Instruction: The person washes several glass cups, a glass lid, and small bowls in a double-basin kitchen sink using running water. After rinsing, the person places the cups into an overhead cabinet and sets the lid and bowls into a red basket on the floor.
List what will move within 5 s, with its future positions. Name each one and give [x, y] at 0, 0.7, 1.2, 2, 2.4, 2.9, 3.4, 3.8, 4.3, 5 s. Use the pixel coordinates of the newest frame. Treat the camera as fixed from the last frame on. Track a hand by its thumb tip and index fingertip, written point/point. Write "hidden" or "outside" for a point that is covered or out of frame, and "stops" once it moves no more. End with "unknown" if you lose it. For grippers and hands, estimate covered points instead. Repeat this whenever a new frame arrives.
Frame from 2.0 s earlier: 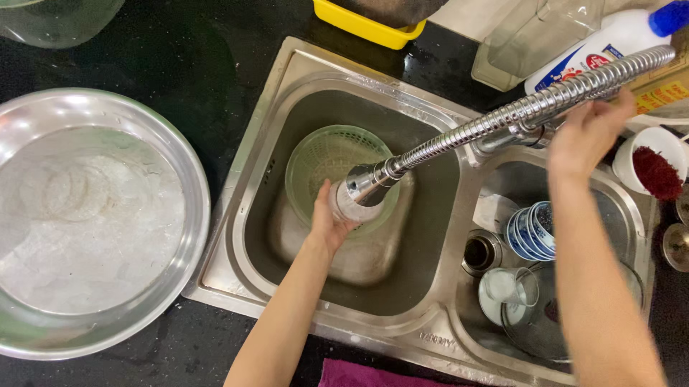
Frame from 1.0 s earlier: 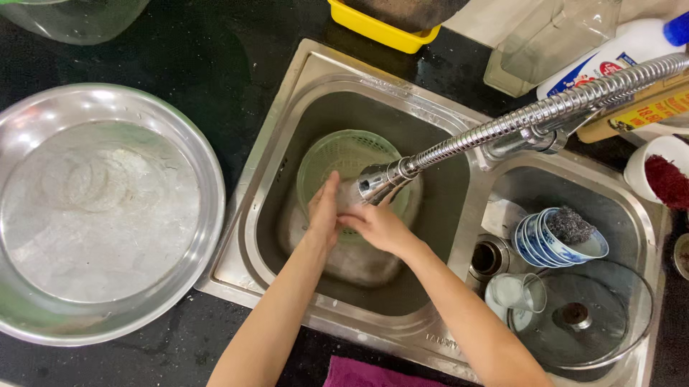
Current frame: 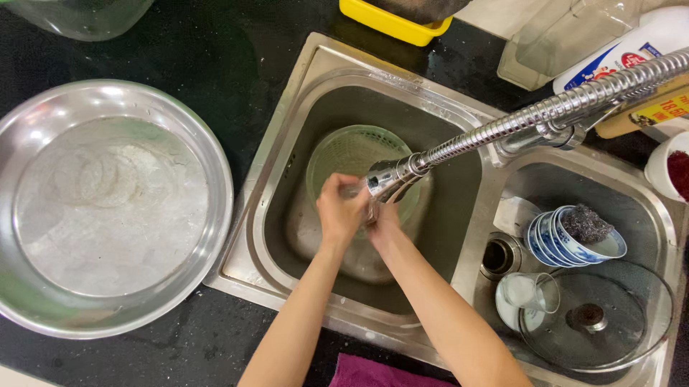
clear faceted glass cup: [361, 199] [371, 202] [357, 211] [358, 197] [354, 195] [351, 195] [363, 201] [376, 210] [365, 219] [361, 199]
left hand: [366, 188]/[354, 180] [361, 188]/[358, 169] [338, 184]/[348, 189] [333, 168]/[333, 185] [321, 172]/[334, 193] [318, 172]/[333, 193] [357, 185]/[345, 185] [383, 220]/[366, 214] [367, 195]/[361, 192] [329, 175]/[361, 179]
right hand: [378, 187]/[370, 186] [387, 176]/[371, 178] [361, 177]/[352, 184] [374, 180]/[370, 177] [361, 185]/[357, 184] [366, 180]/[368, 169] [378, 183]/[371, 187] [391, 193]/[365, 193] [384, 185]/[349, 198] [348, 203]/[368, 183]

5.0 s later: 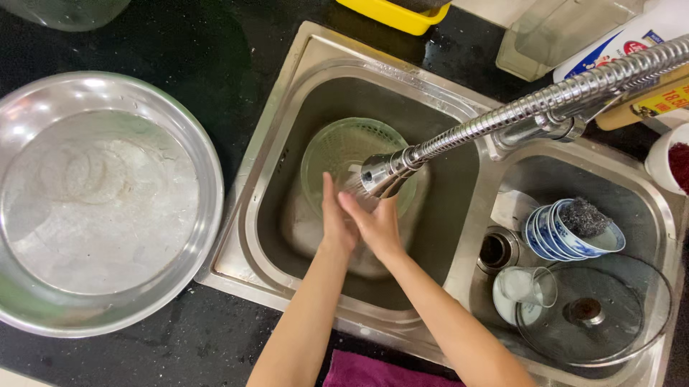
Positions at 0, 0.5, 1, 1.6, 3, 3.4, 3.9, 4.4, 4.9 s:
clear faceted glass cup: [356, 196] [366, 209] [355, 225] [395, 341] outside hidden hidden hidden hidden
chrome faucet lever: [594, 111] [594, 111] [593, 123] [562, 267] stops
left hand: [323, 172]/[357, 176] [369, 192]/[353, 181] [368, 250]/[343, 200] [378, 364]/[427, 318] unknown
right hand: [343, 200]/[363, 180] [550, 167]/[575, 147] [598, 104]/[593, 102] [407, 368]/[425, 281] outside unknown

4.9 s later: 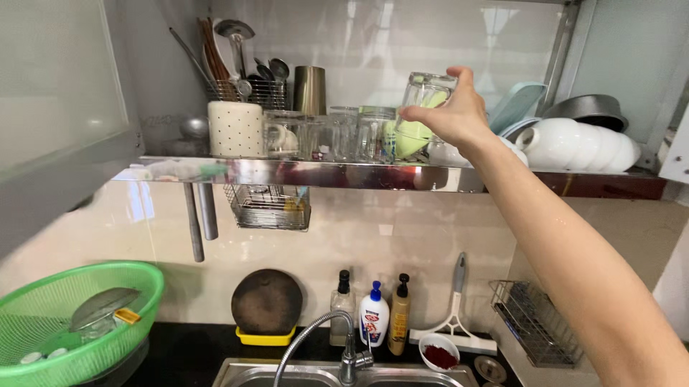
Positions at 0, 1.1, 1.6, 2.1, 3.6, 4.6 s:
clear faceted glass cup: [427, 102] [414, 129] [411, 131] [411, 134] [401, 129] [384, 130]
white cabinet door with frosted glass: [59, 97] [111, 111] stops
left hand: [259, 242]/[205, 205] [381, 157]/[391, 101] [385, 148]/[385, 104] [385, 157]/[385, 96] [355, 149]/[355, 118] [374, 122]/[367, 98]
right hand: [405, 116]/[453, 70] [397, 143]/[437, 99] [393, 145]/[432, 106] [393, 146]/[429, 108] [377, 138]/[421, 102] [380, 149]/[400, 104]

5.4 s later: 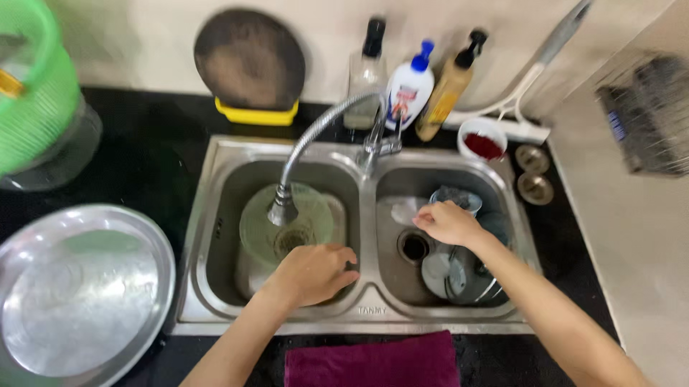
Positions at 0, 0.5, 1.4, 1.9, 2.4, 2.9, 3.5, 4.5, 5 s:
small clear glass cup: [444, 264] [445, 256] [409, 224] [315, 248] [297, 224] [294, 214] [284, 221] [301, 213] [310, 206]
chrome faucet lever: [398, 127] [398, 127] [398, 127] [398, 127] [419, 115] [389, 107] stops
left hand: [356, 275]/[350, 266] [352, 265]/[351, 259] [340, 236]/[350, 234] [295, 233]/[317, 232] [284, 214]/[300, 211] [273, 199]/[293, 195] [273, 201]/[274, 205] [280, 195]/[293, 191] [300, 204]/[286, 183]
right hand: [415, 222]/[417, 219] [434, 249]/[441, 252] [412, 235]/[417, 235] [343, 223]/[337, 219] [422, 95]/[423, 100] [403, 114]/[404, 125] [283, 238]/[288, 228] [312, 201]/[308, 203] [317, 189]/[308, 198]

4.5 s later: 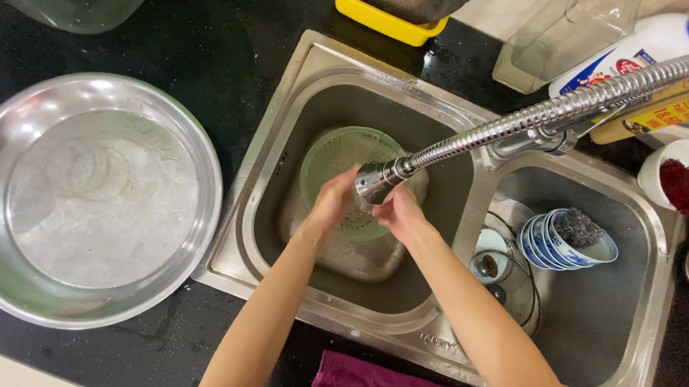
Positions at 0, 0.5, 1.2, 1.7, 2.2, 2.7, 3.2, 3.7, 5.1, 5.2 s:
small clear glass cup: [366, 201] [384, 200] [372, 211] [364, 217] [347, 193] [371, 203] [369, 220] hidden [351, 195] [352, 194]
left hand: [353, 171]/[368, 169] [377, 197]/[372, 162] [372, 193]/[364, 167] [363, 190]/[372, 210] [366, 192]/[324, 172] [372, 222]/[389, 201] [373, 189]/[368, 185] [395, 194]/[383, 170] [335, 170]/[349, 176] [336, 171]/[353, 170]
right hand: [383, 189]/[378, 188] [396, 175]/[380, 181] [384, 173]/[376, 176] [362, 181]/[365, 186] [377, 188]/[358, 190] [391, 184]/[361, 190] [382, 188]/[360, 198] [398, 179]/[372, 174] [359, 221]/[358, 200] [357, 222]/[351, 205]

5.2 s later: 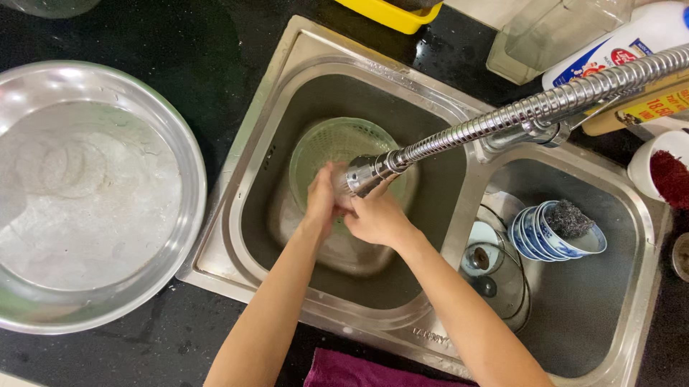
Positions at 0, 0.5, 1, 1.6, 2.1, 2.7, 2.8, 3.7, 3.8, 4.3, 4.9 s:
small clear glass cup: [344, 189] [351, 202] [366, 206] [364, 202] [346, 193] [341, 193] [338, 192] [367, 208] [366, 208] [366, 205] [345, 188]
left hand: [328, 166]/[345, 165] [337, 177]/[341, 174] [361, 175]/[358, 158] [355, 169]/[358, 172] [332, 173]/[340, 185] [331, 162]/[358, 169] [332, 162]/[358, 167] [374, 187]/[361, 171] [380, 185]/[363, 163] [366, 179]/[359, 153] [330, 167]/[335, 188]
right hand: [350, 217]/[344, 200] [354, 187]/[354, 192] [376, 173]/[366, 175] [387, 184]/[378, 196] [343, 205]/[358, 209] [335, 220]/[341, 193] [332, 218]/[345, 201] [386, 178]/[369, 185] [383, 180]/[365, 181] [391, 173]/[367, 176] [333, 196]/[346, 198]

